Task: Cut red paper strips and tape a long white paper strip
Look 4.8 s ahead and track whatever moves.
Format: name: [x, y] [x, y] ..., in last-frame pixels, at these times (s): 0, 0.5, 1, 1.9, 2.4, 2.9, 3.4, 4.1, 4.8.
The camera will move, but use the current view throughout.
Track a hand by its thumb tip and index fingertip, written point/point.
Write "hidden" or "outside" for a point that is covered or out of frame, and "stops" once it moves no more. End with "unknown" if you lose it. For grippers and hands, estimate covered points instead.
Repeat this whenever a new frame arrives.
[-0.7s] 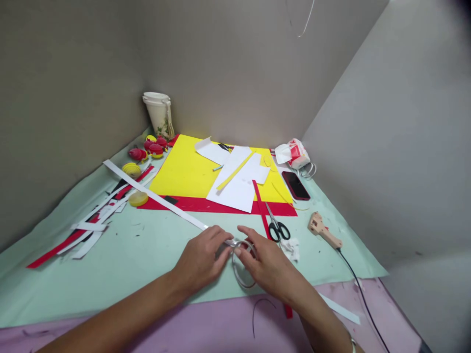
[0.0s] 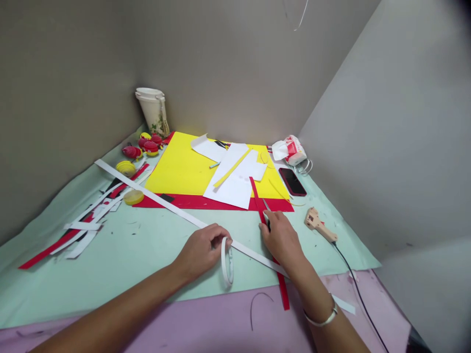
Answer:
long white paper strip: [194, 221] [193, 220] [193, 220] [189, 218] [189, 215] [188, 213] [188, 213] [187, 212] [191, 220]
white tape roll: [227, 263] [222, 259] [217, 258] [211, 252] [204, 240] [201, 238] [203, 234] [204, 232] [210, 245]
black-handled scissors: [268, 216] [267, 213] [271, 218] [247, 270] [231, 272] [229, 264] [227, 260] [228, 260] [239, 260]
left hand: [228, 241]/[231, 246] [228, 238]/[228, 243] [226, 237]/[227, 243] [224, 231]/[223, 236] [220, 222]/[220, 231] [217, 221]/[219, 227] [219, 220]/[220, 228] [216, 220]/[218, 227] [220, 227]/[219, 237]
right hand: [264, 223]/[264, 213] [268, 216]/[268, 211] [279, 226]/[275, 218] [255, 272]/[239, 271] [245, 273]/[220, 276] [240, 263]/[219, 263] [237, 261]/[218, 259] [236, 261]/[219, 259] [252, 258]/[228, 265]

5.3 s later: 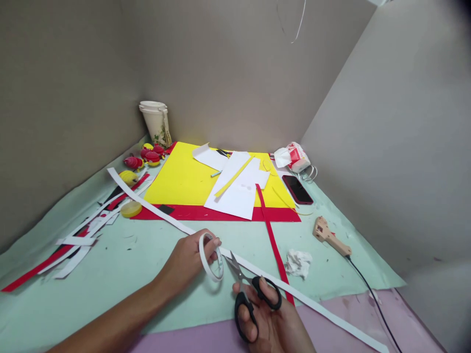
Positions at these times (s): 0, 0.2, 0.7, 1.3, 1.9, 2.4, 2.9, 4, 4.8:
long white paper strip: [189, 231] [189, 231] [190, 233] [198, 236] [189, 233] [183, 231] [180, 229] [202, 239] [214, 197]
white tape roll: [211, 256] [211, 256] [223, 300] [234, 313] [226, 300] [218, 268] [220, 257] [246, 221] [267, 208]
black-handled scissors: [245, 282] [252, 281] [259, 282] [259, 282] [270, 266] [276, 212] [274, 208] stops
left hand: [221, 240]/[219, 250] [220, 240]/[219, 250] [224, 271]/[236, 264] [231, 279]/[239, 269] [219, 269]/[235, 260] [209, 245]/[216, 251] [211, 244]/[215, 249] [127, 185]/[125, 194] [151, 99]/[153, 99]
right hand: [260, 277]/[237, 289] [265, 280]/[241, 287] [253, 292]/[254, 273] [255, 293]/[254, 273] [273, 278]/[269, 261] [279, 216]/[280, 217] [213, 262]/[223, 278] [242, 228]/[254, 245] [264, 215]/[281, 231]

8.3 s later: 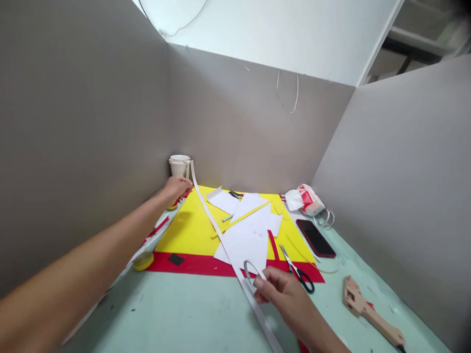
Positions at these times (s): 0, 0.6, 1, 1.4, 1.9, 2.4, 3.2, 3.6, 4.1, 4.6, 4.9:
long white paper strip: [224, 245] [227, 246] [220, 247] [220, 247] [220, 247] [221, 251] [193, 242] [206, 243] [204, 244] [204, 241] [209, 241]
red paper strip with white back: [276, 253] [276, 253] [276, 253] [276, 253] [276, 253] [300, 317] [311, 343] [313, 351] [304, 316] [291, 331] [285, 325]
white tape roll: [255, 277] [283, 271] [270, 278] [262, 286] [302, 293] [300, 304] [306, 301] [306, 301] [306, 310] [301, 331] [296, 323]
left hand: [200, 187]/[198, 188] outside/[279, 323] outside/[269, 330] [239, 346]/[251, 323] [237, 334]/[248, 321] outside/[260, 326] [238, 337]/[244, 330] [238, 336]/[245, 331] [238, 336]/[244, 331] [238, 337]/[243, 331] [240, 345]/[245, 338]
right hand: [254, 278]/[260, 295] [288, 260]/[279, 272] [273, 268]/[267, 283] [269, 272]/[262, 290] [300, 294]/[300, 302] [296, 309]/[299, 311] [303, 313]/[304, 313] [301, 313]/[305, 318] [307, 317]/[297, 304] [303, 343]/[297, 343] [290, 328]/[286, 323]

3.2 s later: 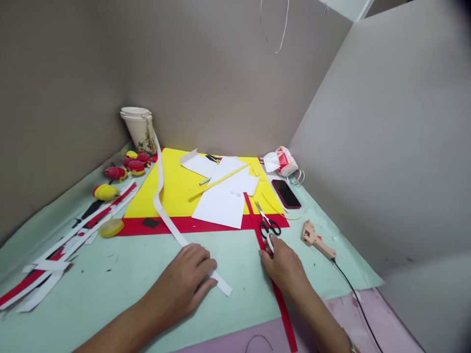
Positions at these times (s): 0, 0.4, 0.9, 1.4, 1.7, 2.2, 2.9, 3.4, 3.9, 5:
long white paper strip: [160, 208] [175, 207] [174, 208] [173, 206] [179, 205] [171, 206] [162, 208] [159, 208] stops
red paper strip with white back: [269, 271] [270, 276] [265, 255] [253, 268] [248, 264] [245, 266] [247, 271] [247, 272] [246, 276] [260, 258]
white tape roll: [270, 243] [270, 243] [270, 249] [264, 264] [261, 259] [256, 257] [258, 258] [258, 259] [258, 262] [292, 228]
right hand: [267, 251]/[267, 251] [265, 252]/[268, 254] [269, 254]/[263, 246] [265, 271]/[260, 271] [256, 263]/[253, 260] [250, 266]/[253, 269] [252, 271]/[255, 270] [252, 273]/[254, 271] [254, 277]/[255, 274] [297, 215]/[297, 222]

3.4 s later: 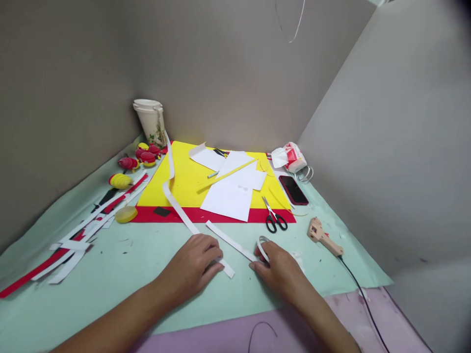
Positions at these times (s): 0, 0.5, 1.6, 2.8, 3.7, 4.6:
long white paper strip: [169, 196] [169, 197] [169, 198] [169, 204] [168, 202] [157, 201]
red paper strip with white back: [255, 259] [255, 261] [279, 236] [284, 262] [291, 256] [282, 262]
white tape roll: [264, 250] [264, 252] [301, 220] [338, 266] [267, 261] [236, 274]
crumpled white tissue: [297, 260] [297, 260] [293, 271] [295, 267] stops
left hand: [220, 262]/[222, 261] [221, 261]/[222, 260] [218, 263]/[221, 261] [224, 263]/[229, 265] [212, 251]/[219, 253] [208, 249]/[207, 255]
right hand: [258, 263]/[260, 261] [260, 267]/[261, 264] [307, 208]/[305, 215] [329, 252]/[317, 260] [249, 262]/[240, 256] [240, 282]/[223, 271]

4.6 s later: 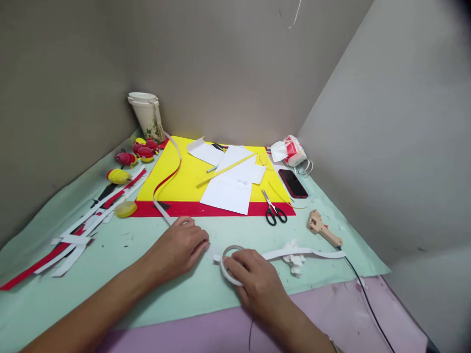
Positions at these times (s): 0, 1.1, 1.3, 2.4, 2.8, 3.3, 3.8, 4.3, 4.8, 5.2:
long white paper strip: [155, 195] [181, 190] [180, 193] [136, 213] [154, 201] [154, 204] stops
red paper strip with white back: [281, 253] [286, 262] [286, 265] [292, 264] [291, 264] [292, 271] [294, 274] [295, 278] [297, 282] [300, 283]
white tape roll: [235, 266] [238, 267] [240, 266] [240, 259] [241, 259] [245, 258] [245, 258] [245, 258] [245, 258] [256, 255]
left hand: [208, 242]/[207, 248] [204, 235]/[208, 228] [204, 236]/[204, 230] [193, 237]/[187, 238] [217, 258]/[226, 251] [213, 261]/[226, 252] [212, 264]/[228, 253] [212, 267]/[228, 254] [213, 270]/[229, 253] [210, 272]/[228, 253]
right hand: [240, 273]/[223, 263] [244, 279]/[225, 267] [247, 279]/[227, 268] [232, 269]/[226, 253] [233, 269]/[227, 253] [234, 268]/[231, 255] [235, 268]/[230, 256] [235, 268]/[230, 256] [235, 268]/[231, 256] [252, 255]/[243, 250]

